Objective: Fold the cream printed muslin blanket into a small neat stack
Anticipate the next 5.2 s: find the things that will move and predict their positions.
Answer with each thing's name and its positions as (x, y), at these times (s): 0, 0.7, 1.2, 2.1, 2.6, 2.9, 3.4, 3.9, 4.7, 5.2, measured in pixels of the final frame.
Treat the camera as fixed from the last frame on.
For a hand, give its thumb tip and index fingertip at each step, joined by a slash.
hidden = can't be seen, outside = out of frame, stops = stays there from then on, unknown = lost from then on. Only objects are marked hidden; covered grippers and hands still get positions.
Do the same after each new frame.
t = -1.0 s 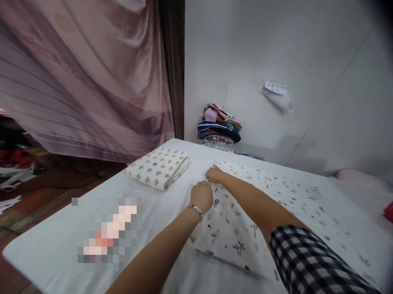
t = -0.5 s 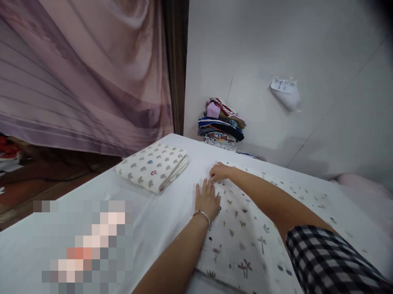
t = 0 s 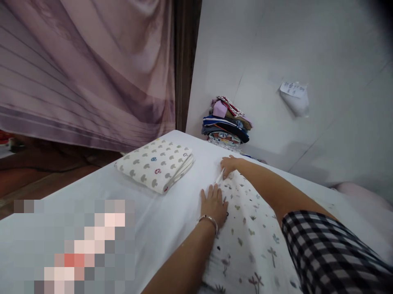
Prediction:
right hand: (225, 180)/(223, 173) (232, 171)/(227, 168) (230, 165)/(227, 160) (231, 166)/(226, 164) (227, 158)/(226, 160) (221, 158)/(223, 157) (225, 161)/(222, 161) (226, 157)/(224, 158) (223, 169)/(226, 164) (226, 169)/(228, 163)

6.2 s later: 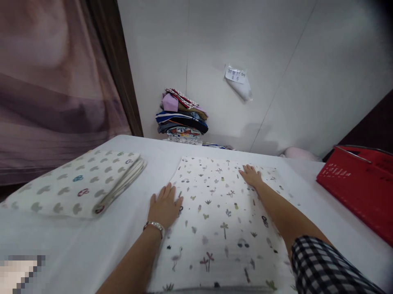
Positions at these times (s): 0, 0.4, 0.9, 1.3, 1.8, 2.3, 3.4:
cream printed muslin blanket: (225, 204) (223, 205) (223, 205) (226, 206) (232, 202) (237, 210) (237, 208)
left hand: (180, 197)/(175, 188) (180, 197)/(174, 187) (180, 195)/(174, 186) (181, 195)/(175, 185) (175, 196)/(170, 186) (147, 247)/(142, 232) (256, 272)/(245, 249)
right hand: (241, 170)/(243, 166) (236, 175)/(238, 170) (274, 201)/(274, 193) (285, 211)/(285, 202) (283, 218)/(279, 208) (320, 242)/(320, 229) (358, 272)/(340, 243)

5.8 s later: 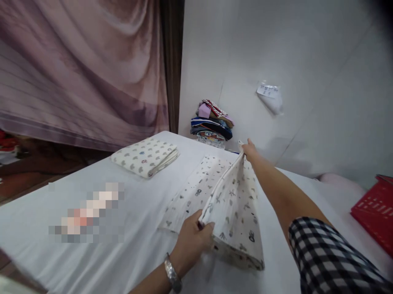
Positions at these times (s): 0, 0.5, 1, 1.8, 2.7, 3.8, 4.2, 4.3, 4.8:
cream printed muslin blanket: (227, 200) (208, 202) (208, 200) (207, 199) (207, 196) (214, 194) (217, 196) (222, 198) (228, 207)
left hand: (212, 224)/(210, 227) (176, 218)/(176, 222) (165, 221)/(165, 228) (159, 220)/(160, 226) (159, 220)/(161, 220) (175, 205)/(169, 203) (177, 208)/(172, 207) (185, 214)/(179, 212) (196, 227)/(182, 211)
right hand: (237, 146)/(241, 139) (215, 152)/(218, 144) (208, 155)/(212, 149) (210, 160)/(205, 158) (203, 167)/(204, 162) (238, 228)/(246, 211) (239, 239)/(244, 213) (252, 239)/(255, 213) (278, 269)/(275, 248)

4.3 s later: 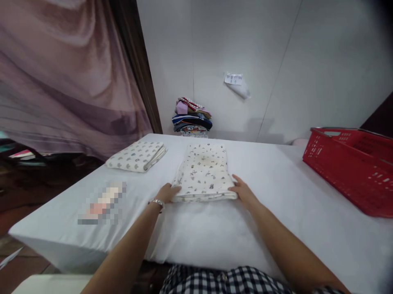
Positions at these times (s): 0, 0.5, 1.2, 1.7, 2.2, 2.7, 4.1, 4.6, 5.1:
cream printed muslin blanket: (205, 170) (210, 174) (210, 174) (211, 179) (210, 177) (210, 178) (231, 201) (233, 161) (234, 131)
left hand: (180, 188)/(175, 189) (189, 192)/(177, 187) (187, 197)/(180, 191) (188, 206)/(182, 197) (186, 201)/(182, 198) (191, 202)/(183, 197) (187, 177)/(184, 178) unknown
right hand: (229, 189)/(232, 175) (246, 199)/(246, 191) (245, 201)/(240, 193) (252, 207)/(246, 201) (220, 219)/(211, 201) (215, 222)/(205, 203) (285, 246)/(277, 228) unknown

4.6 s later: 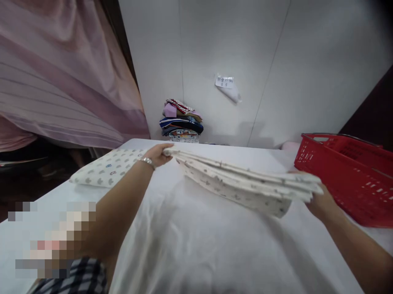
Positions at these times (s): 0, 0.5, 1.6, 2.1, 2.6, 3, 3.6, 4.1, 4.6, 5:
cream printed muslin blanket: (226, 173) (226, 139) (222, 176) (219, 176) (219, 176) (219, 177) (223, 181) stops

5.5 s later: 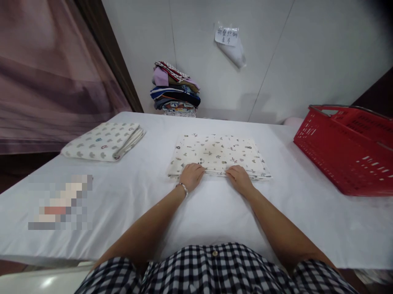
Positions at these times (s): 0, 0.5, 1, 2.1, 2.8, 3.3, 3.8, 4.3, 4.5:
left hand: (204, 172)/(205, 172) (204, 174)/(208, 175) (215, 177)/(214, 178) (216, 173)/(215, 175) (211, 177)/(214, 176) (212, 182)/(216, 177) (211, 177)/(214, 178) stops
right hand: (227, 173)/(224, 174) (225, 172)/(222, 172) (225, 171)/(223, 171) (225, 171)/(223, 172) (224, 183)/(222, 174) (227, 177)/(221, 173) (225, 178)/(219, 171) (222, 180)/(218, 177) (218, 180)/(215, 176)

